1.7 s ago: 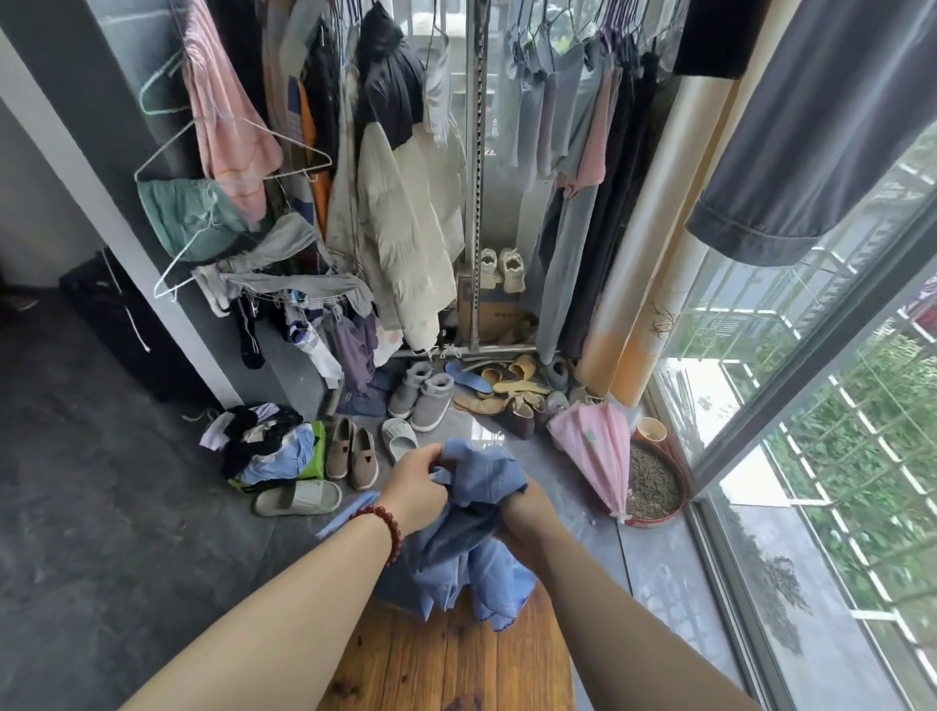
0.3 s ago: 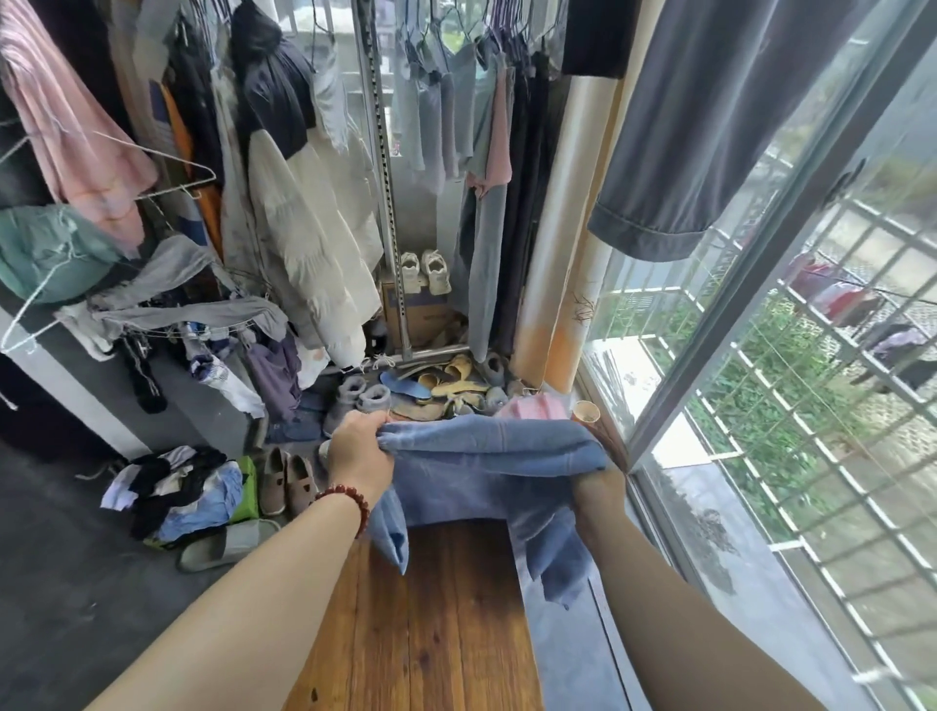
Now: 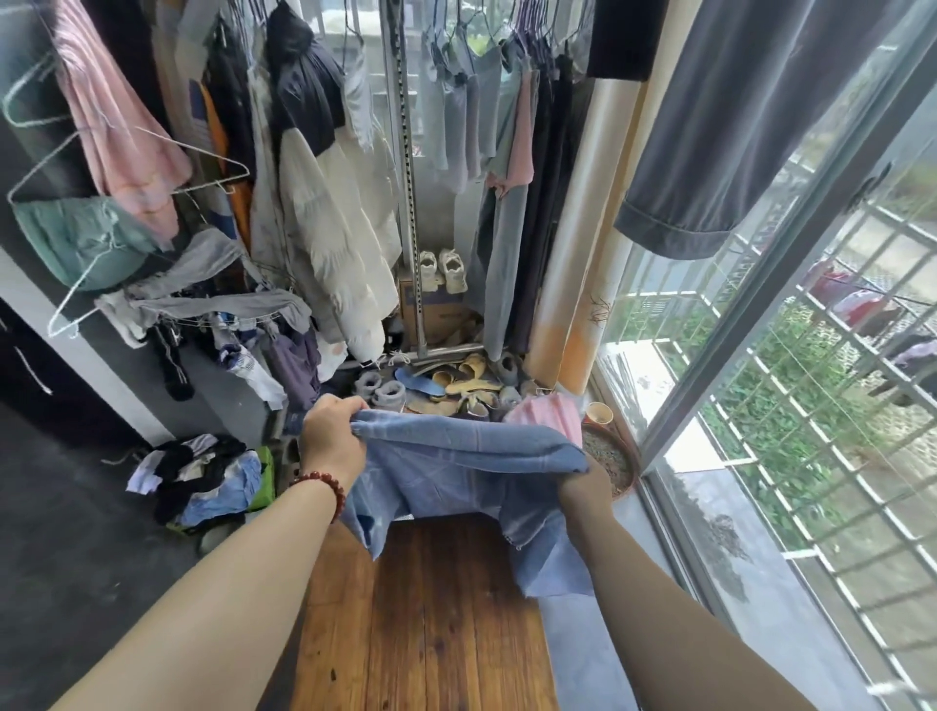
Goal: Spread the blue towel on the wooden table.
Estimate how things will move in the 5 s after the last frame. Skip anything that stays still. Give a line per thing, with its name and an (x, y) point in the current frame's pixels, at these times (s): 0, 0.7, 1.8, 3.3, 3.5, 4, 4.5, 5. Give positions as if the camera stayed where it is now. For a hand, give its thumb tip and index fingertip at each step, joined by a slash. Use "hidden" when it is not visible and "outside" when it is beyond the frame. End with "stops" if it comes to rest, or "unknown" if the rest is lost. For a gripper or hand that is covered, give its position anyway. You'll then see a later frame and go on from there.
blue checked towel: (466, 472) (399, 501) (432, 626) outside outside outside (423, 702) (424, 694)
left hand: (343, 428)/(361, 426) (190, 508)/(217, 504) outside outside outside outside outside outside
right hand: (557, 474)/(552, 463) (486, 518)/(480, 509) outside outside outside outside outside outside

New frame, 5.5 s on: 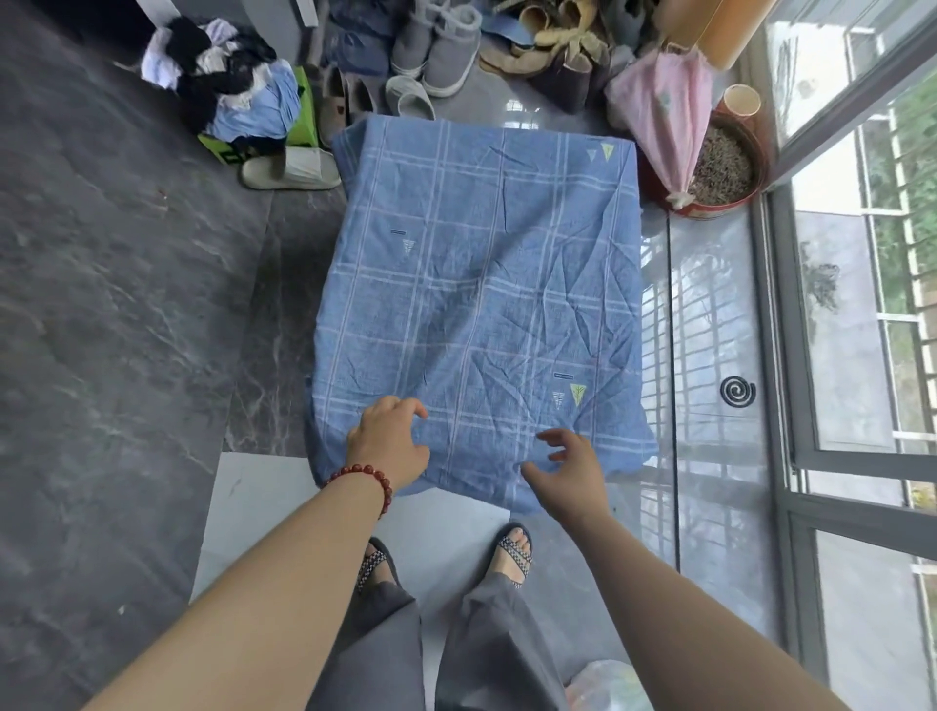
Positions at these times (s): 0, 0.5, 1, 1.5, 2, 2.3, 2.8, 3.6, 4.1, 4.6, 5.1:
blue checked towel: (483, 301) (483, 301) (483, 301) (483, 301) (486, 280) (472, 265) (488, 278) (488, 278) (489, 279) (486, 291) (486, 291)
left hand: (417, 440)/(423, 411) (442, 366)/(453, 348) (413, 261)/(424, 252) (390, 204)/(395, 199) (351, 194)/(362, 191) (318, 184)/(333, 177) (426, 207)/(415, 169) (549, 230)/(545, 169) (560, 230)/(551, 165) (555, 244)/(548, 182) (526, 278)/(522, 215)
right hand: (525, 461)/(536, 437) (516, 387)/(523, 372) (468, 277)/(469, 268) (448, 218)/(458, 201) (445, 201)/(449, 208) (418, 180)/(423, 189) (456, 198)/(474, 174) (608, 199)/(613, 181) (637, 185)/(631, 187) (574, 205)/(580, 181) (560, 248)/(574, 223)

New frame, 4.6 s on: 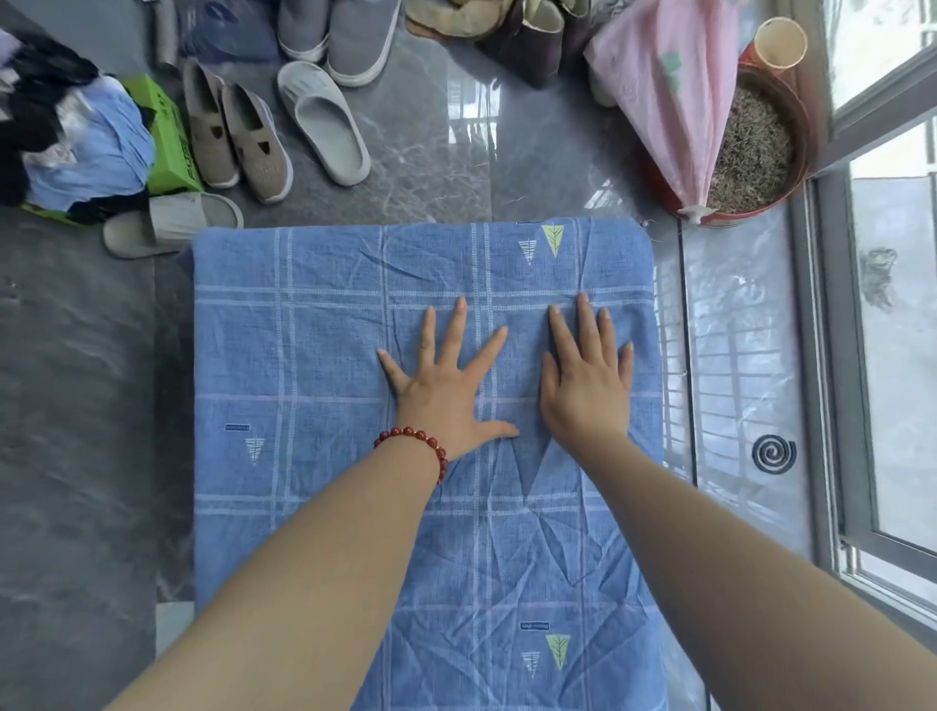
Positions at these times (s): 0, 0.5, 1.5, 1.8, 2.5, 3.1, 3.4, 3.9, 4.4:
blue checked towel: (427, 495) (427, 495) (427, 495) (427, 495) (418, 537) (418, 587) (432, 610) (449, 611) (457, 623)
left hand: (524, 431)/(504, 323) (483, 493)/(467, 389) outside/(380, 670) outside/(393, 704) outside outside outside outside outside
right hand: (551, 352)/(557, 305) (533, 436)/(552, 384) outside/(434, 687) outside outside outside outside outside outside

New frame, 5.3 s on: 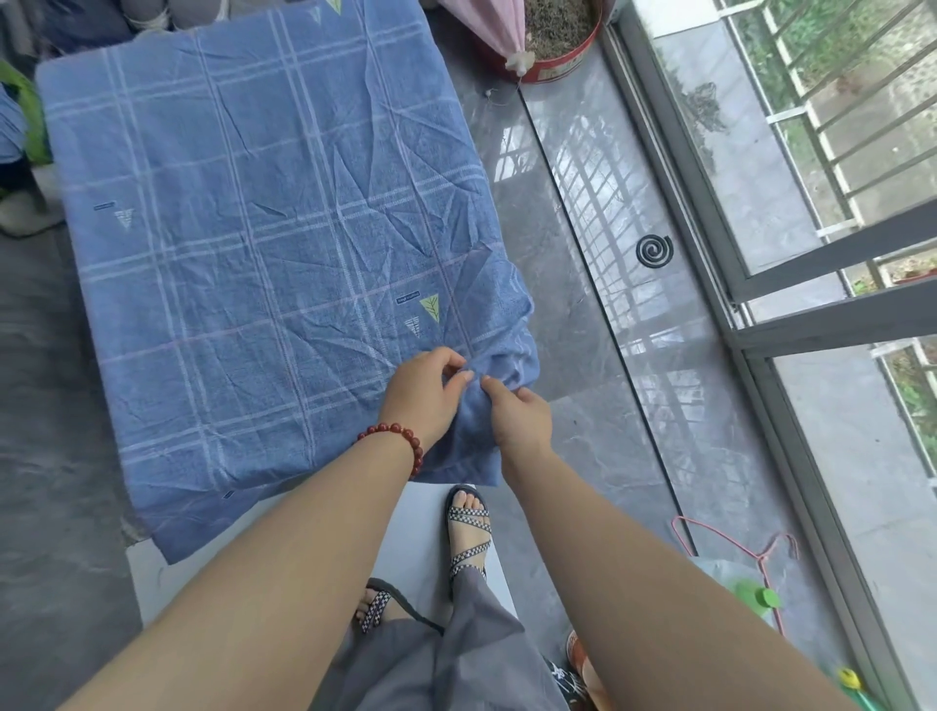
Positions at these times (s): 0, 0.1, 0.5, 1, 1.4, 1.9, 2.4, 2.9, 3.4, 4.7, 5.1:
blue checked towel: (286, 246) (286, 247) (281, 246) (277, 242) (281, 244) (281, 244) (259, 241) (221, 251) (231, 267) stops
left hand: (467, 368)/(463, 367) (471, 376)/(467, 374) (447, 388)/(446, 383) (392, 396)/(397, 379) (333, 416)/(334, 395) (207, 458)/(219, 412) (169, 441)/(184, 428) (145, 464)/(169, 449) (178, 472)/(171, 412) unknown
right hand: (483, 381)/(486, 402) (505, 382)/(503, 401) (511, 388)/(544, 394) (439, 402)/(471, 362) (374, 403)/(386, 358) (271, 431)/(272, 395) (237, 412)/(252, 413) (226, 430)/(240, 432) (223, 449)/(241, 392) unknown

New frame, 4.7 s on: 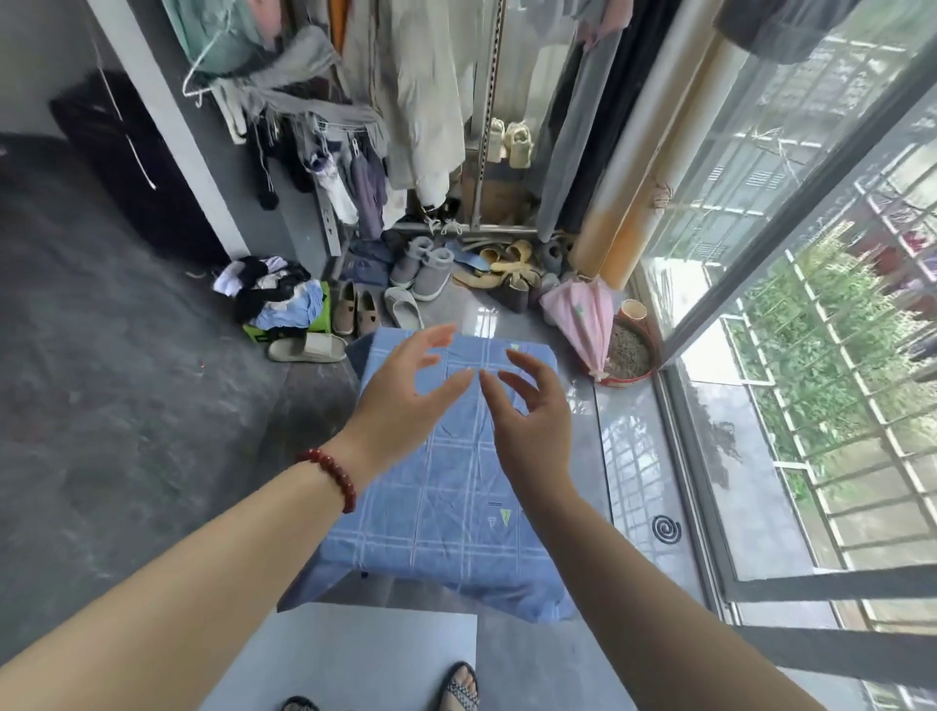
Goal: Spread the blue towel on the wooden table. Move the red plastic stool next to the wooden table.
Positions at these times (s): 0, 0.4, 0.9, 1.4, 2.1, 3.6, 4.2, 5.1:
left hand: (471, 365)/(459, 322) (491, 331)/(476, 298) (179, 320)/(205, 303) outside outside outside outside outside
right hand: (485, 369)/(503, 349) (508, 344)/(521, 322) (223, 335)/(240, 315) outside outside outside outside outside

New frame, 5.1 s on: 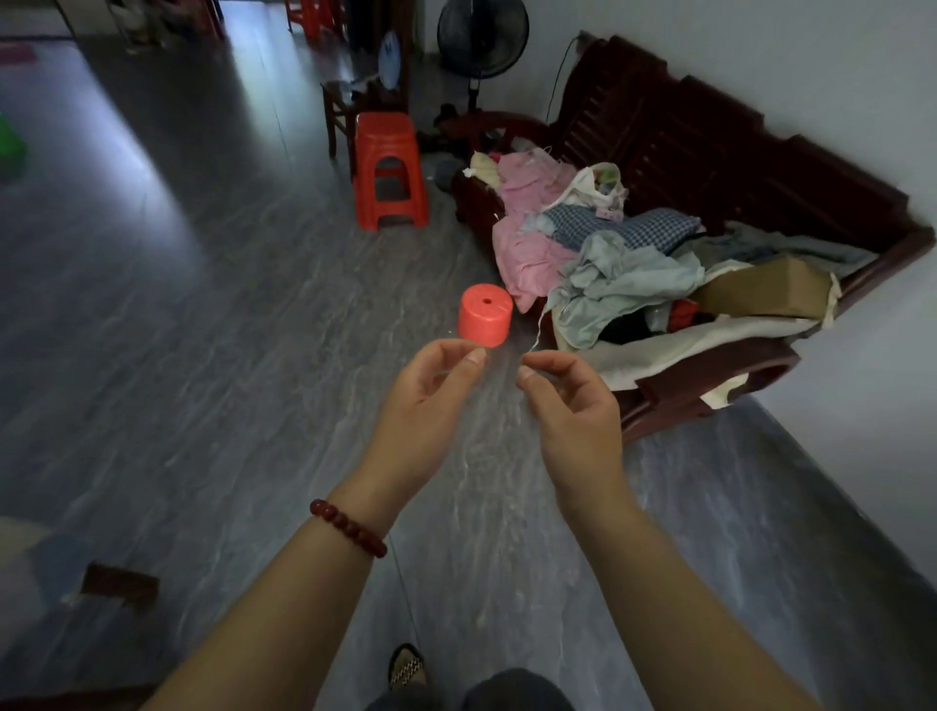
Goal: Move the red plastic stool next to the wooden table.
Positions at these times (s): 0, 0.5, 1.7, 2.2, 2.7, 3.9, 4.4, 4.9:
small round red plastic stool: (485, 314) (485, 314) (485, 314) (485, 314) (485, 314) (486, 313) (480, 282) (490, 189)
left hand: (478, 351)/(493, 351) (485, 196)/(494, 196) (505, 64)/(507, 67) (506, 104)/(507, 103) (492, 185)/(492, 183) (478, 304)/(487, 300) (473, 271)/(480, 265) (483, 177)/(488, 171)
right hand: (518, 369)/(521, 361) (507, 222)/(509, 211) (513, 81)/(513, 70) (511, 123)/(513, 114) (496, 193)/(495, 186) (487, 305)/(485, 303) (477, 274)/(481, 269) (487, 176)/(491, 176)

